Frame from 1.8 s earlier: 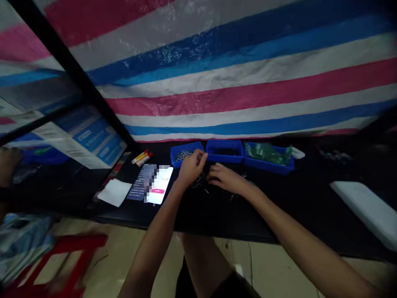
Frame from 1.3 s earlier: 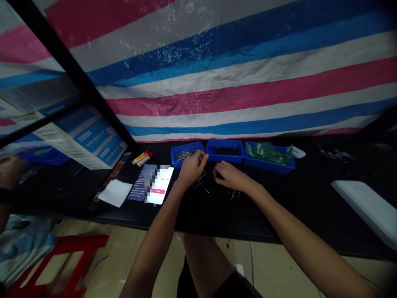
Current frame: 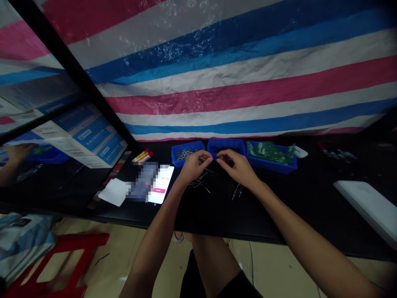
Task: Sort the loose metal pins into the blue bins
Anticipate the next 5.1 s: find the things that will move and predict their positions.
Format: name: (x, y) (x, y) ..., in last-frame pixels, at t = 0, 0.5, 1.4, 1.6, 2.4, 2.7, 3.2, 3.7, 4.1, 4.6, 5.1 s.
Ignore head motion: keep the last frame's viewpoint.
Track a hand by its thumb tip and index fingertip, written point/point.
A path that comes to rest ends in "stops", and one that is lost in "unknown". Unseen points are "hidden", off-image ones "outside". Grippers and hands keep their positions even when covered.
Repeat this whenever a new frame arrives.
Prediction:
thin metal pin: hidden hidden (206, 170) (206, 170) (206, 170) (208, 171) (213, 162) (214, 161) (215, 162) (216, 161) hidden
left hand: (212, 159)/(212, 158) (208, 151)/(210, 152) (202, 148)/(206, 152) (204, 149)/(207, 153) (204, 149)/(208, 154) (203, 149)/(207, 154) (214, 159)/(213, 163) (215, 163)/(216, 164) (215, 164)/(216, 164) (208, 152)/(211, 154) (207, 152)/(211, 156)
right hand: (219, 160)/(217, 157) (222, 160)/(221, 161) (236, 148)/(234, 148) (235, 149)/(234, 148) (230, 152)/(227, 150) (217, 173)/(216, 173) (216, 166)/(217, 167) (218, 163)/(216, 162) (218, 162)/(217, 163) (219, 160)/(219, 163) (235, 150)/(232, 149)

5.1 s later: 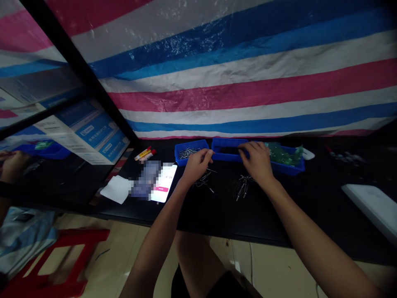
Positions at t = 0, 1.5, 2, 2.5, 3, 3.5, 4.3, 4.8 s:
thin metal pin: hidden (219, 163) (219, 161) (221, 161) (226, 158) hidden hidden hidden
thin metal pin: hidden hidden hidden hidden hidden hidden (226, 170) (221, 160)
left hand: (212, 151)/(215, 155) (221, 163)/(219, 165) (219, 162)/(218, 162) (218, 166)/(216, 158) (217, 161)/(215, 158) (215, 158)/(214, 158) (217, 160)/(216, 160) (218, 160)/(217, 161)
right hand: (240, 150)/(237, 149) (222, 164)/(223, 164) (224, 161)/(223, 162) (226, 160)/(224, 161) (229, 157)/(228, 162) (241, 151)/(234, 143) (227, 172)/(230, 175) (224, 162)/(220, 162)

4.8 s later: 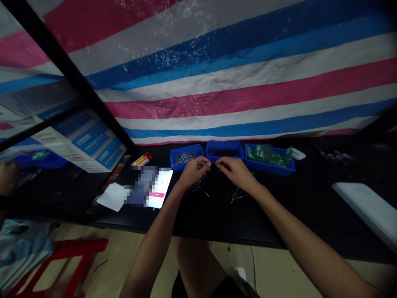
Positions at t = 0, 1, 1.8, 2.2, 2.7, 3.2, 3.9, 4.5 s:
right hand: (218, 165)/(214, 166) (217, 161)/(218, 165) (220, 161)/(219, 160) (238, 149)/(237, 149) (240, 150)/(238, 143) (234, 155)/(233, 156) (230, 154)/(230, 155) (214, 169)/(208, 167)

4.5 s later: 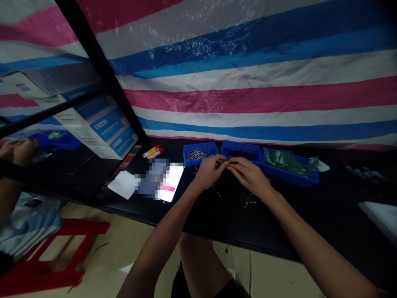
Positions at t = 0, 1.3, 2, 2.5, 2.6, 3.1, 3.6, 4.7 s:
thin metal pin: hidden (218, 176) (230, 164) (230, 160) (229, 158) (210, 152) hidden hidden
left hand: (229, 162)/(229, 162) (212, 152)/(211, 149) (231, 164)/(228, 170) (225, 160)/(225, 159) (224, 159)/(224, 157) (214, 150)/(213, 151) (207, 149)/(208, 148) (221, 155)/(220, 157)
right hand: (230, 169)/(224, 167) (229, 177)/(224, 178) (233, 167)/(231, 161) (244, 158)/(243, 150) (246, 157)/(245, 149) (248, 156)/(244, 153) (223, 181)/(217, 181) (228, 173)/(222, 156)

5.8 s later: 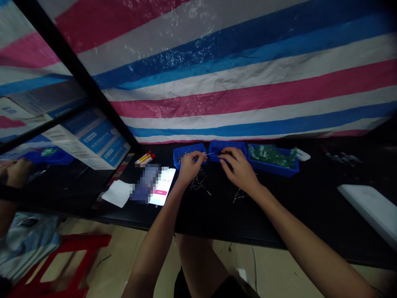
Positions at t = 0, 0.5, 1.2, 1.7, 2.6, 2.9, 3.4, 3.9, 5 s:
left hand: (206, 153)/(207, 159) (209, 158)/(210, 156) (189, 149)/(186, 143) (213, 161)/(213, 164) (215, 163)/(214, 165) (214, 162)/(213, 167) (214, 159)/(213, 169) (205, 152)/(213, 164) (204, 153)/(208, 163)
right hand: (223, 161)/(217, 158) (220, 164)/(216, 162) (214, 178)/(216, 178) (220, 168)/(217, 169) (218, 167)/(216, 163) (217, 166)/(216, 164) (218, 166)/(217, 167) (234, 152)/(230, 153) (214, 182)/(203, 184)

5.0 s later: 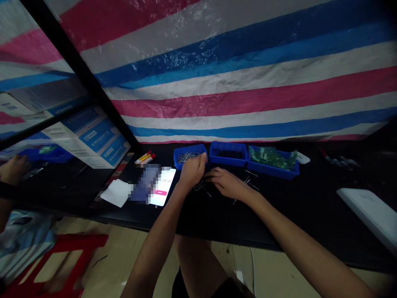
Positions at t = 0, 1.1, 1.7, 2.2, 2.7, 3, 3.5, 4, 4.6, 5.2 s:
left hand: (205, 154)/(208, 164) (208, 156)/(208, 165) (208, 157)/(208, 165) (207, 156)/(206, 162) (208, 159)/(209, 159) (213, 162)/(213, 160) (214, 163)/(214, 158) (211, 158)/(211, 157) (185, 149)/(181, 142) (188, 148)/(187, 144)
right hand: (215, 183)/(203, 185) (208, 187)/(207, 187) (207, 188)/(207, 187) (210, 179)/(206, 172) (215, 172)/(209, 161) (223, 162)/(218, 156) (222, 164)/(219, 164) (225, 160)/(221, 159) (223, 162)/(217, 160) (212, 179)/(210, 178)

